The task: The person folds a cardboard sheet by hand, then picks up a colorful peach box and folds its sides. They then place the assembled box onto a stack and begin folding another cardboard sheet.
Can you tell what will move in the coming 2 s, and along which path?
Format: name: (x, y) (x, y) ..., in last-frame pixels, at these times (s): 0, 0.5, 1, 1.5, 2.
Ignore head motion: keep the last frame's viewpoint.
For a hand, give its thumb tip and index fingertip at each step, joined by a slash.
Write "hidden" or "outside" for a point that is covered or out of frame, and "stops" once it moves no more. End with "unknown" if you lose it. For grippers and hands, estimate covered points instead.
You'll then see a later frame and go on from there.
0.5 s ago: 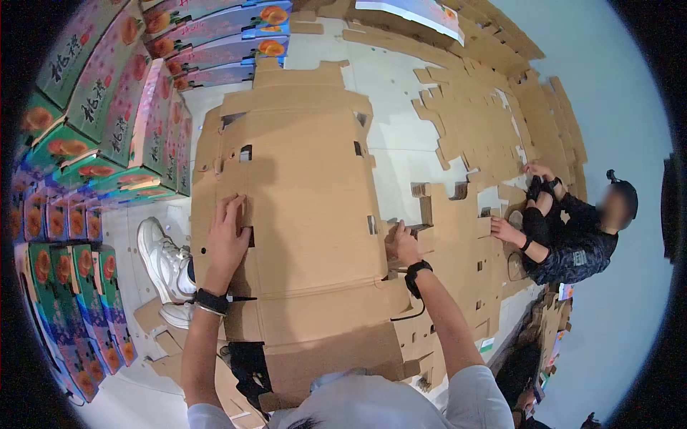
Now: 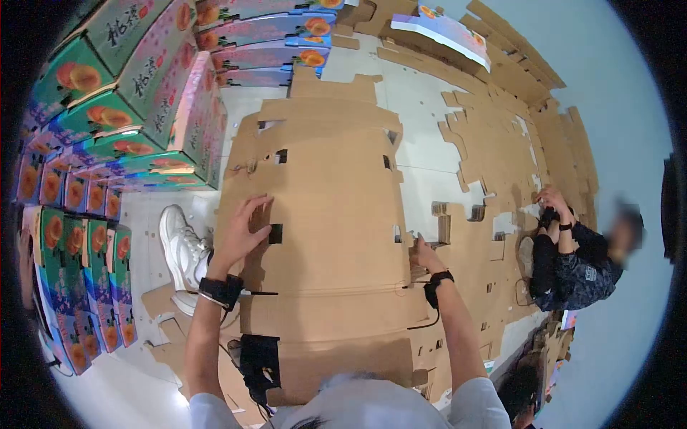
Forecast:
flat brown die-cut cardboard sheet: (327, 220) (321, 217) (319, 210) (331, 214) (349, 212)
left hand: (266, 228)/(267, 199) (217, 231)/(218, 230) (202, 218)/(201, 222) (204, 218)/(201, 225) (212, 216)/(211, 219)
right hand: (410, 257)/(420, 233) (405, 256)/(414, 236) (405, 220)/(398, 232) (467, 220)/(461, 219) (484, 226)/(484, 219)

